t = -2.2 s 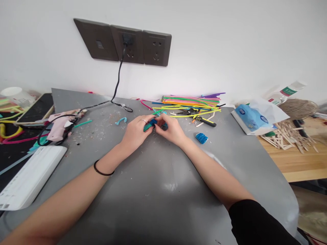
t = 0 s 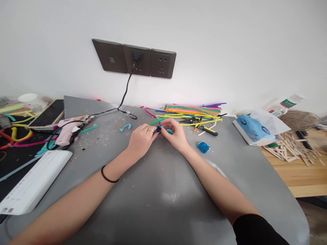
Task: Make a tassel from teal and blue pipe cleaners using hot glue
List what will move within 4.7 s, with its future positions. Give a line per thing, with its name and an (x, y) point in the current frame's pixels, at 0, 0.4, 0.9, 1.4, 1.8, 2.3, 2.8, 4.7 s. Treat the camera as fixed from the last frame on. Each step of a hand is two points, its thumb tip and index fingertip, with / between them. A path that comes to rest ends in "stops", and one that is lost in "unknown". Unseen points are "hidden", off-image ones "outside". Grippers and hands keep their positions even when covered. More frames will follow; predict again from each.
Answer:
teal and blue pipe cleaner tassel: (157, 129) (158, 129) (158, 127) (155, 125) (155, 128) (154, 128) (155, 128) (147, 123)
left hand: (155, 130)/(157, 130) (155, 130)/(156, 130) (156, 129)/(159, 125) (156, 128)/(156, 124) (158, 130)/(157, 124) (155, 131)/(157, 124) (155, 131)/(157, 124) (151, 120)/(150, 120)
right hand: (158, 128)/(160, 125) (159, 127)/(160, 125) (160, 125)/(161, 122) (160, 125)/(160, 119) (159, 126)/(161, 122) (181, 114)/(176, 110) (180, 114)/(174, 115) unknown

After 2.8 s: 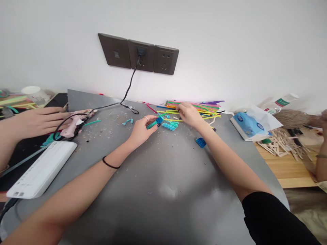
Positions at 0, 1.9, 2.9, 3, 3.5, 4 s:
teal and blue pipe cleaner tassel: (156, 122) (149, 118) (151, 121) (150, 120) (149, 118) (147, 119)
long blue pipe cleaner: (163, 107) hidden (185, 128) stops
left hand: (157, 125)/(158, 119) (152, 116)/(152, 115) (150, 114)/(151, 111) (150, 114)/(150, 111) (148, 112)/(147, 110) (149, 110)/(145, 110)

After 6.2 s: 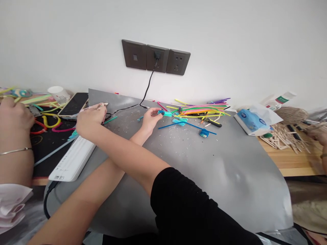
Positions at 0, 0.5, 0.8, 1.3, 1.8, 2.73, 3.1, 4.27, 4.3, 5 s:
teal and blue pipe cleaner tassel: (165, 114) (171, 121) (179, 132) (171, 175) (159, 106) (162, 107) (162, 107) (164, 110) stops
pink hot glue gun: (95, 108) (137, 72) (161, 52) (191, 83) (183, 101) (181, 104) (181, 102) hidden hidden (183, 93)
left hand: (164, 115)/(160, 110) (170, 121)/(168, 116) (178, 131)/(178, 126) (168, 162)/(169, 159) (157, 106)/(152, 103) (161, 105)/(154, 103) (162, 106)/(154, 104) (166, 114)/(162, 109) stops

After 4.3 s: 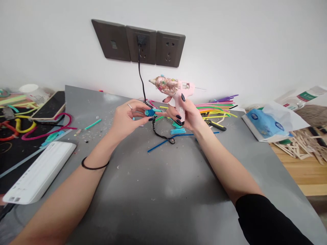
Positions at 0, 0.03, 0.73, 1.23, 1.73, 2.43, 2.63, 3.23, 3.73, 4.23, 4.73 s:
teal and blue pipe cleaner tassel: (152, 112) (152, 112) (152, 113) (151, 111) (146, 108) (147, 108) (146, 109) (147, 109) (151, 108) (151, 107) (151, 105)
pink hot glue gun: hidden hidden (173, 92) (173, 91) (175, 102) (173, 105) (173, 104) (173, 103) (174, 98) (176, 91) (173, 93)
left hand: (154, 118)/(150, 111) (154, 118)/(150, 111) (153, 117)/(149, 113) (149, 113)/(145, 109) (144, 113)/(141, 105) (147, 114)/(144, 106) (148, 115)/(144, 106) (146, 114)/(144, 106) (146, 113)/(143, 105) (148, 110)/(141, 103) (147, 109)/(141, 102)

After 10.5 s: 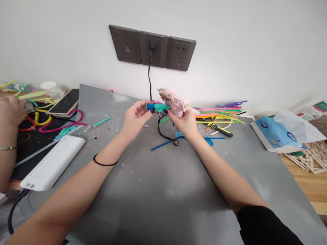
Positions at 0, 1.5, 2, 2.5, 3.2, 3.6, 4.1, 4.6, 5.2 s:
teal and blue pipe cleaner tassel: (157, 108) (158, 109) (158, 108) (158, 108) (158, 109) (158, 109) (158, 109) (161, 106) (113, 76)
pink hot glue gun: hidden (178, 101) (182, 99) (183, 99) (183, 99) (184, 100) (183, 100) (188, 98) (168, 108)
left hand: (156, 112)/(152, 105) (156, 112)/(152, 106) (157, 113)/(152, 106) (156, 113)/(153, 106) (156, 114)/(152, 107) (156, 113)/(152, 107) (157, 113)/(152, 106) (155, 110)/(156, 103) (108, 83)/(104, 85)

